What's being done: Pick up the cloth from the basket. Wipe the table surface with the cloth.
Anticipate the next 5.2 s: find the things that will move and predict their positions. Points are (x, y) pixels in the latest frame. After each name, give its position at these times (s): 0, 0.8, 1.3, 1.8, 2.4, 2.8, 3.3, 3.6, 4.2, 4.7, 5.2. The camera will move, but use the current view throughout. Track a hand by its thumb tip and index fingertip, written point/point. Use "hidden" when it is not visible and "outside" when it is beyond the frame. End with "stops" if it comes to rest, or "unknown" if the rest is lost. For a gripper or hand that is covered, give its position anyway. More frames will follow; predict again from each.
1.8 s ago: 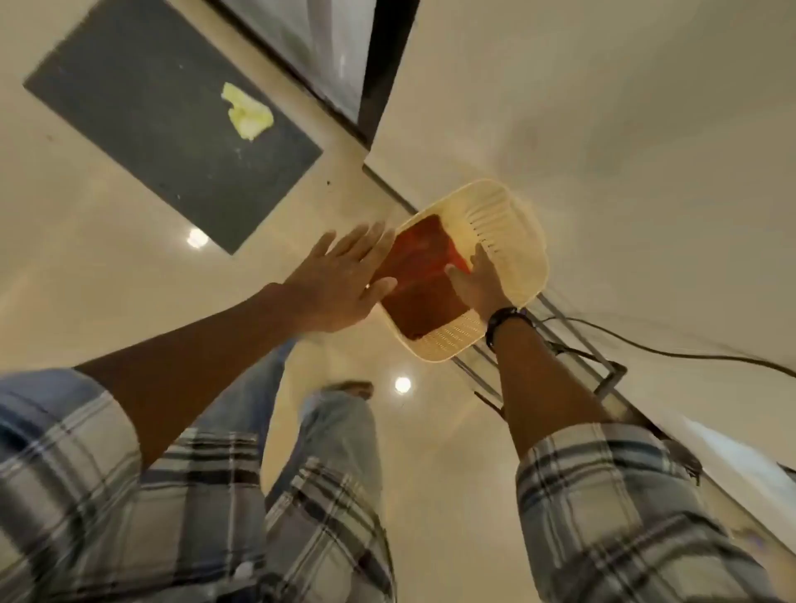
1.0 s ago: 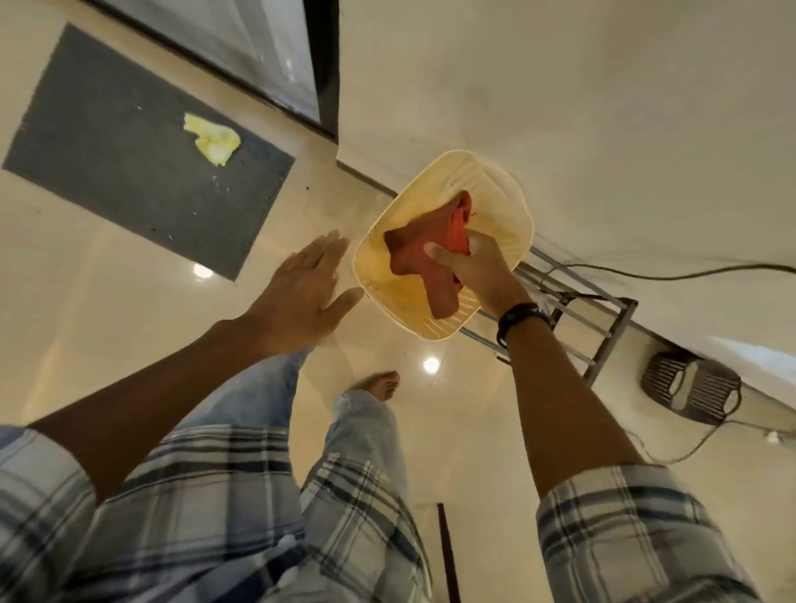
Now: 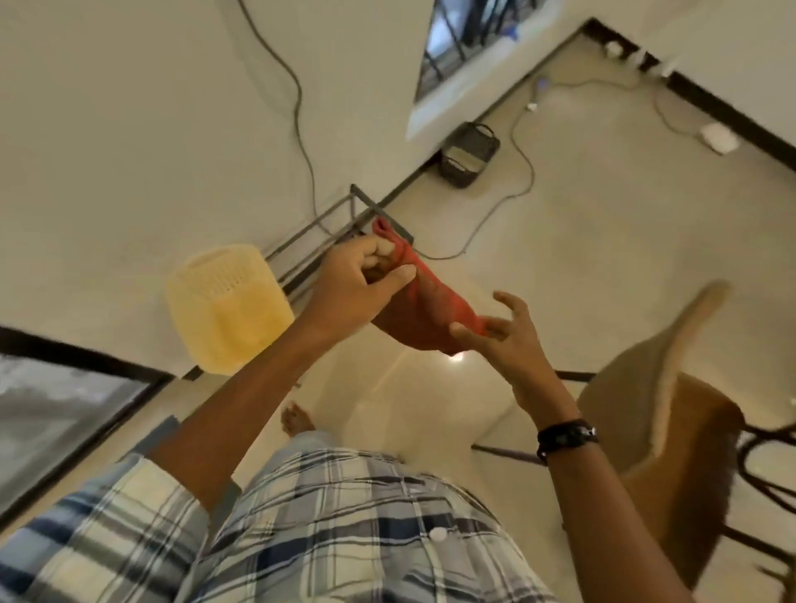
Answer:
red cloth: (423, 305) outside outside outside outside outside outside outside outside outside outside
left hand: (410, 271)/(408, 256) (738, 536)/(722, 513) outside outside outside outside outside outside outside outside outside
right hand: (451, 326)/(487, 294) outside/(737, 586) outside outside outside outside outside outside outside outside outside

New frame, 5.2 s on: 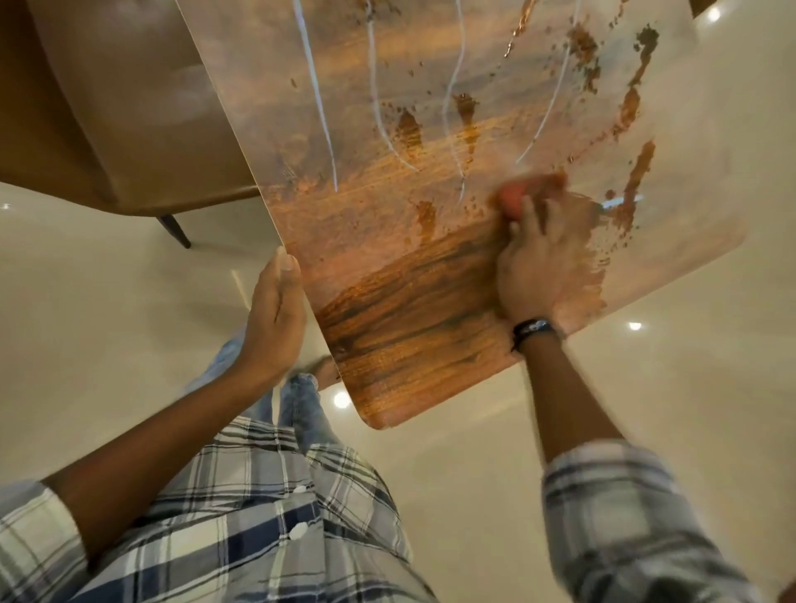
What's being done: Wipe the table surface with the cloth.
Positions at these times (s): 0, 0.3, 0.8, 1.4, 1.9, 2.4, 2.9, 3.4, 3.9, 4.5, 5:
red cloth: (537, 221) (399, 262) (355, 239) (316, 263) (460, 366) (534, 314) (517, 262) (728, 174) (724, 167) (704, 150) (523, 190)
left hand: (290, 262)/(310, 241) (275, 246)/(299, 242) (274, 256)/(297, 257) (249, 268)/(268, 253) (303, 283)/(292, 261) (417, 183)/(406, 158) (579, 79)/(571, 49) (575, 98)/(578, 64) (577, 87)/(576, 65) (584, 78)/(585, 53) (586, 63)/(589, 47)
right hand: (518, 230)/(529, 196) (408, 285)/(380, 243) (347, 259)/(334, 221) (311, 283)/(292, 247) (450, 388)/(455, 348) (521, 319)/(530, 285) (519, 280)/(504, 241) (723, 173)/(727, 157) (719, 167)/(722, 149) (698, 153)/(703, 128) (505, 207)/(511, 166)

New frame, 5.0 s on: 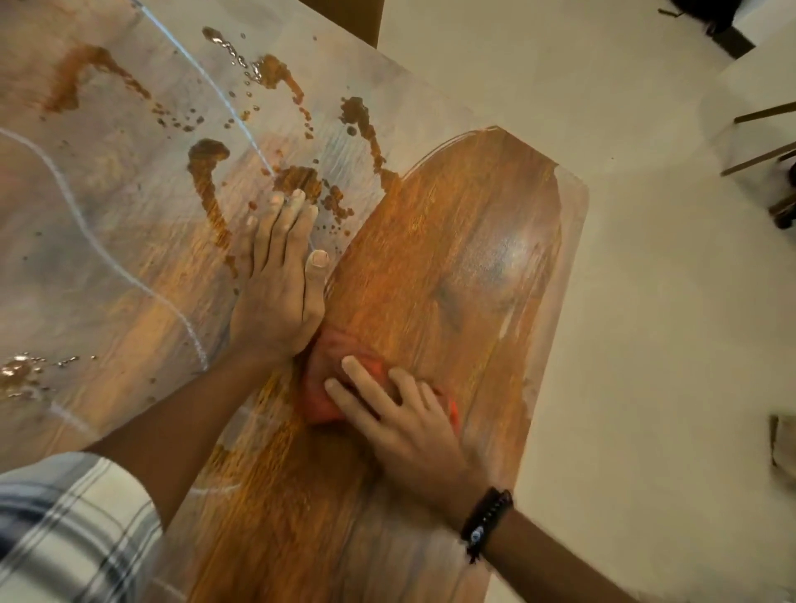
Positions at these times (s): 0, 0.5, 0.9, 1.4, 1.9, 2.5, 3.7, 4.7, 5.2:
red cloth: (369, 388) (419, 380) (513, 294) (578, 220) (523, 303) (474, 157) (471, 156) (394, 342) (323, 321)
left hand: (314, 245)/(305, 204) (334, 253)/(321, 214) (334, 254)/(319, 215) (336, 255)/(319, 214) (338, 255)/(317, 217) (334, 251)/(305, 209) (340, 254)/(300, 203) (317, 252)/(286, 206) (84, 440)/(60, 386)
right hand: (367, 421)/(337, 379) (431, 406)/(402, 360) (507, 308)/(506, 278) (574, 219)/(573, 198) (507, 304)/(515, 278) (448, 133)/(452, 107) (448, 127)/(452, 105) (371, 355)/(355, 315) (292, 329)/(283, 288)

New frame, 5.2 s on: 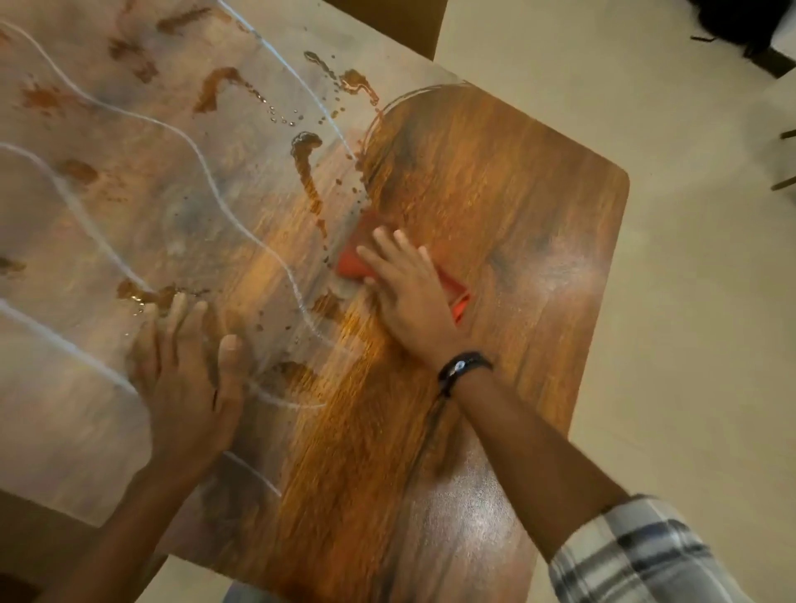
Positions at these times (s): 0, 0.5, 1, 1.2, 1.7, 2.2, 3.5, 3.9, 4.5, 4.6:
red cloth: (398, 271) (448, 228) (303, 374) (398, 231) (290, 406) (317, 398) hidden (342, 534) (447, 585) (481, 572)
left hand: (225, 338)/(204, 303) (238, 360)/(203, 320) (240, 361)/(205, 319) (241, 358)/(206, 319) (230, 364)/(206, 317) (188, 376)/(180, 322) unknown
right hand: (373, 276)/(366, 243) (427, 216)/(419, 187) (295, 391)/(249, 366) (384, 220)/(365, 192) (264, 432)/(237, 397) (299, 405)/(286, 358) unknown

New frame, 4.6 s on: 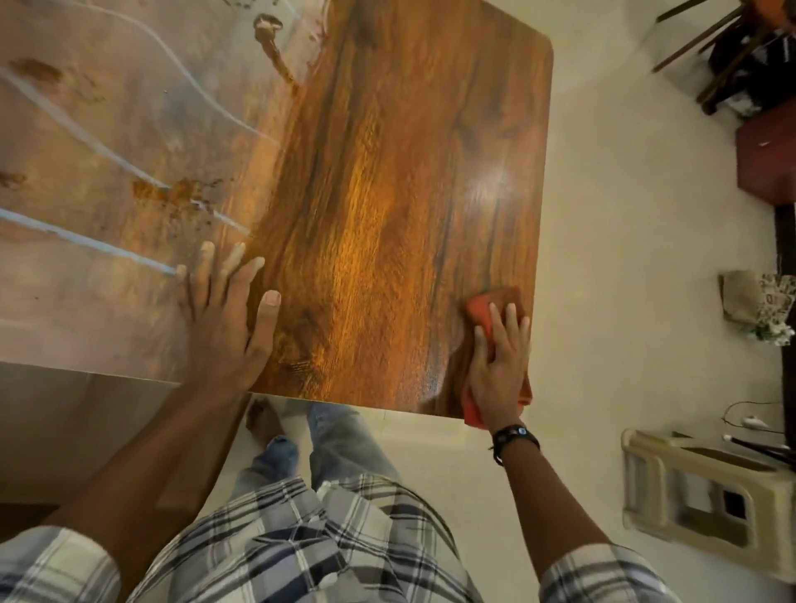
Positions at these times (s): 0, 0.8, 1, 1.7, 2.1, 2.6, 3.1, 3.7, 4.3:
red cloth: (496, 356) (326, 87) (298, 227) (332, 29) (321, 5) outside (298, 50) (317, 134) (370, 262)
left hand: (267, 290)/(257, 260) (198, 123)/(190, 111) (198, 90)/(190, 79) (222, 35)/(197, 23) (228, 39)/(199, 24) (233, 45)/(202, 23) (230, 42)/(201, 19) (224, 42)/(205, 27) (240, 260)/(235, 233)
right hand: (479, 332)/(491, 305) (301, 80)/(288, 54) (278, 245)/(240, 219) (310, 27)/outside outside outside (277, 48)/(259, 14) (297, 134)/(279, 97) (349, 271)/(345, 230)

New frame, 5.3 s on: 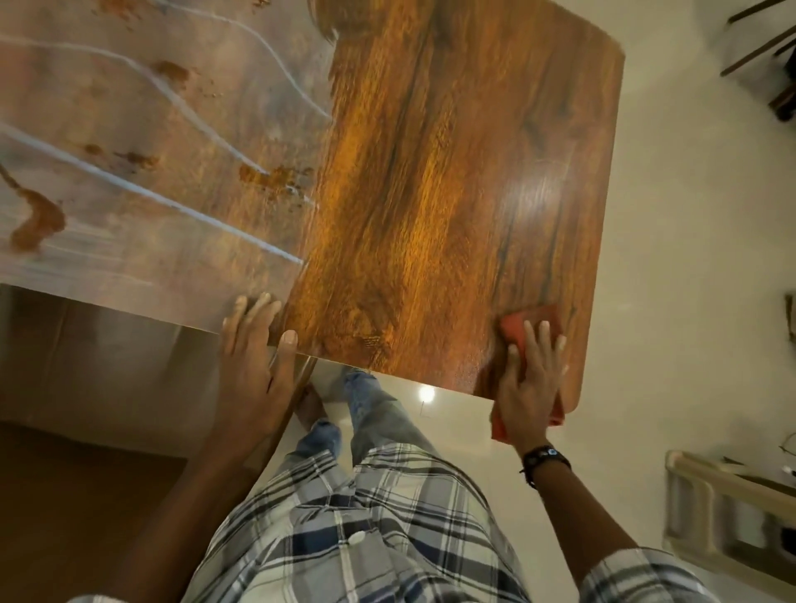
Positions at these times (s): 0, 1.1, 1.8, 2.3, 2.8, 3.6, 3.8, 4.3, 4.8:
red cloth: (529, 369) (269, 333) (245, 306) (271, 213) (295, 126) (340, 60) (290, 166) outside (270, 49)
left hand: (287, 333)/(278, 301) (162, 335)/(124, 317) (151, 332)/(129, 314) unknown
right hand: (513, 349)/(527, 326) (279, 349)/(222, 336) (250, 325)/(193, 312) unknown

